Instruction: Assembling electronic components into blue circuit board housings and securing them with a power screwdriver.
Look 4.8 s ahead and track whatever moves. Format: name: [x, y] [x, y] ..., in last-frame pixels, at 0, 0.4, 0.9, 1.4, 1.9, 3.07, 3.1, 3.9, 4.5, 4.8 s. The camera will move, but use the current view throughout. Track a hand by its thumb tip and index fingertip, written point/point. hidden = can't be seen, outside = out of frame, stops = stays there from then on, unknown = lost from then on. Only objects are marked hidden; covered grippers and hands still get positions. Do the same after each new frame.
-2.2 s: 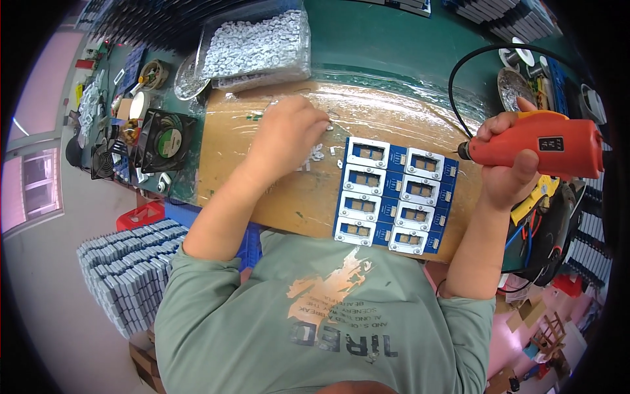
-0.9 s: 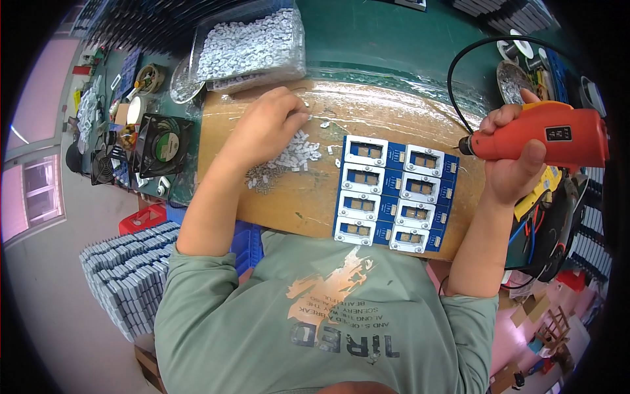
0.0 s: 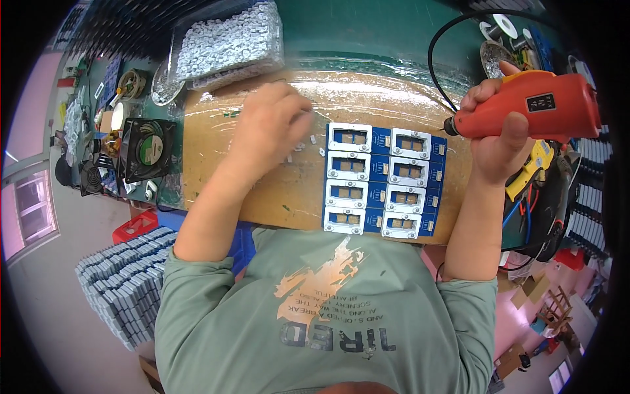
red electric screwdriver: [524, 108] [526, 108] [484, 99] [422, 64] [390, 55] [524, 135] [525, 135] [521, 137] stops
left hand: [303, 112]/[302, 107] [350, 131]/[350, 124] [357, 134]/[353, 128] [359, 133]/[351, 129] [360, 134]/[352, 129] [288, 98]/[287, 95] [282, 93]/[281, 91] [268, 118]/[266, 115] [286, 105]/[284, 99] [288, 107]/[285, 103]
right hand: [519, 125]/[499, 63] [520, 123]/[500, 60] [479, 157]/[403, 30] [386, 128]/[351, 38] [347, 125]/[341, 37] [529, 158]/[509, 80] [530, 160]/[510, 81] [536, 162]/[510, 83] stops

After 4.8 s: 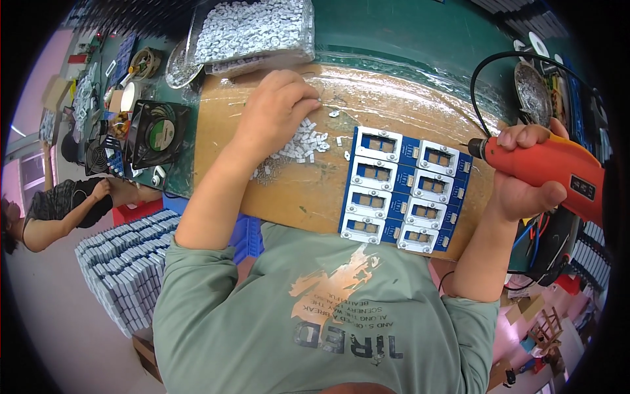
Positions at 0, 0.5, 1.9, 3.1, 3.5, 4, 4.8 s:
red electric screwdriver: [547, 169] [551, 163] [448, 155] [562, 220] [558, 199] [559, 206] [557, 208]
pile of small white plastic clips: [304, 141] [304, 141] [304, 141] [304, 141] [313, 142] [320, 135] [320, 135]
left hand: [314, 103]/[311, 97] [319, 106]/[317, 98] [363, 157]/[362, 148] [274, 101]/[275, 82] [326, 127]/[326, 81] [237, 123]/[251, 88] [298, 161]/[284, 139]
right hand: [563, 199]/[546, 113] [562, 191]/[547, 106] [458, 250]/[379, 71] [557, 297]/[576, 152] [564, 235]/[562, 144] [567, 251]/[565, 158] [562, 259]/[564, 164]

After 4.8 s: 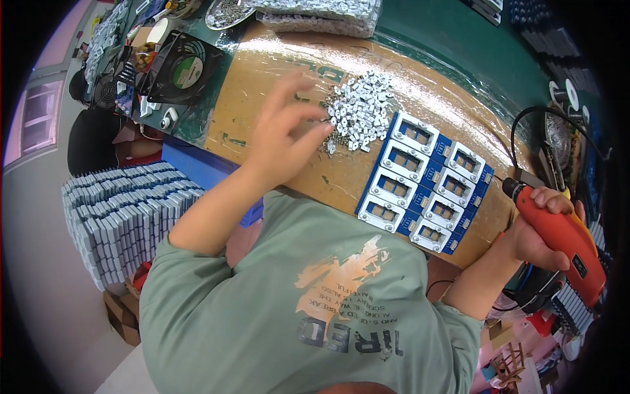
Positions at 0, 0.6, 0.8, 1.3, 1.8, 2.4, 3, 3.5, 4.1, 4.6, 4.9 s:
red electric screwdriver: [561, 236] [559, 235] [559, 235] [562, 232] [557, 227] [556, 228] [562, 227] [524, 174] [512, 176] [514, 184] [514, 184]
blue circuit board with eight white housings: [425, 183] [425, 183] [425, 183] [425, 183] [425, 183] [425, 183] [425, 183] [425, 183] [438, 190] [478, 102] [478, 98]
left hand: [332, 129]/[323, 104] [334, 162]/[336, 150] [331, 177]/[337, 162] [311, 175]/[314, 165] [329, 172]/[336, 163] [338, 174]/[343, 166] [335, 169]/[343, 161] [336, 164]/[344, 151] [366, 210]/[370, 192] [473, 15]/[460, 26] [471, 10]/[457, 22]
right hand: [558, 283]/[574, 200] [559, 290]/[580, 203] [559, 291]/[580, 204] [563, 290]/[582, 203] [562, 295]/[581, 202] [564, 294]/[581, 204] [563, 290]/[581, 191] [515, 171]/[535, 161] [504, 191]/[534, 179] [553, 170]/[547, 148] [552, 165]/[546, 143]

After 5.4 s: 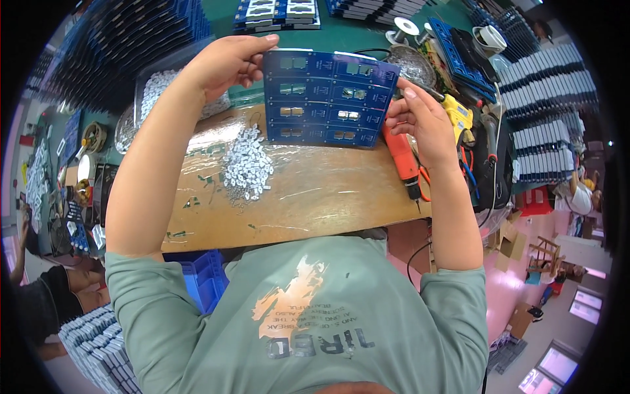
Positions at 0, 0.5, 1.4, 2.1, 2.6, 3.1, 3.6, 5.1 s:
red electric screwdriver: [401, 153] [401, 153] [401, 153] [401, 153] [401, 153] [401, 153] [394, 127] [427, 127]
blue circuit board with eight white housings: [329, 98] [344, 110] [571, 152] hidden hidden hidden hidden hidden
blue circuit board with eight white housings: [279, 11] [279, 11] [279, 11] [279, 11] [279, 11] [279, 11] [287, 1] [311, 108]
left hand: [278, 41]/[271, 60] [262, 102]/[270, 78] [194, 132]/[194, 113] [208, 157]/[214, 129] [194, 176]/[184, 161] [184, 92]/[181, 83] [265, 6]/[258, 9] [265, 13]/[278, 18]
right hand: [409, 92]/[396, 83] [440, 129]/[402, 141] [570, 187]/[569, 182] [560, 199]/[557, 193] [557, 213]/[555, 221] [592, 172]/[593, 159] [395, 137]/[410, 114] [424, 138]/[422, 116]

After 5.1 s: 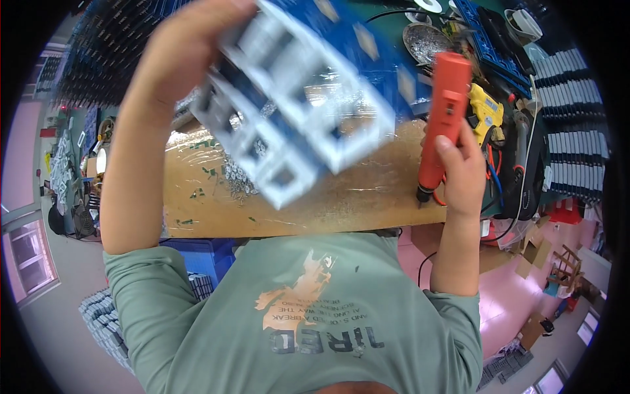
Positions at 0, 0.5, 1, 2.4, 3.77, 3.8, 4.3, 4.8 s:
red electric screwdriver: [443, 123] [474, 115] [441, 113] [446, 107] [365, 33] [363, 34] [352, 38] [359, 41]
blue circuit board with eight white housings: [310, 98] [349, 173] [342, 171] [328, 165] stops
left hand: [236, 6]/[258, 7] [384, 125]/[377, 119] [299, 230]/[293, 216] [310, 132]/[308, 123] [340, 120]/[334, 113] [340, 120]/[334, 113] [339, 117]/[333, 115] [338, 114]/[331, 112]
right hand: [438, 137]/[441, 109] [464, 112]/[461, 74] [430, 116]/[434, 73] [497, 133]/[433, 58] [348, 60]/[335, 21] [347, 61]/[335, 21] [326, 76]/[324, 29] [324, 67]/[328, 46]

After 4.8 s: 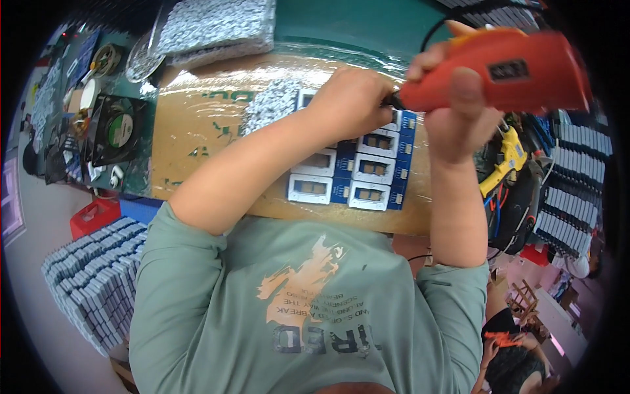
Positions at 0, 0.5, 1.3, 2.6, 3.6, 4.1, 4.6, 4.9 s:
red electric screwdriver: [492, 75] [509, 165] [510, 173] [506, 180] [511, 181] [508, 156] [503, 139] [502, 139]
left hand: [387, 108]/[379, 102] [305, 79]/[308, 69] [247, 175]/[248, 168] [270, 176]/[272, 170] [266, 175]/[273, 168] [387, 137]/[388, 130] [390, 138]/[386, 131] [392, 137]/[389, 131]
right hand: [444, 74]/[446, 52] [519, 180]/[504, 116] [523, 195]/[513, 131] [522, 211]/[510, 134] [523, 229]/[519, 131] [544, 231]/[516, 94] [538, 202]/[490, 78] [522, 171]/[471, 68]

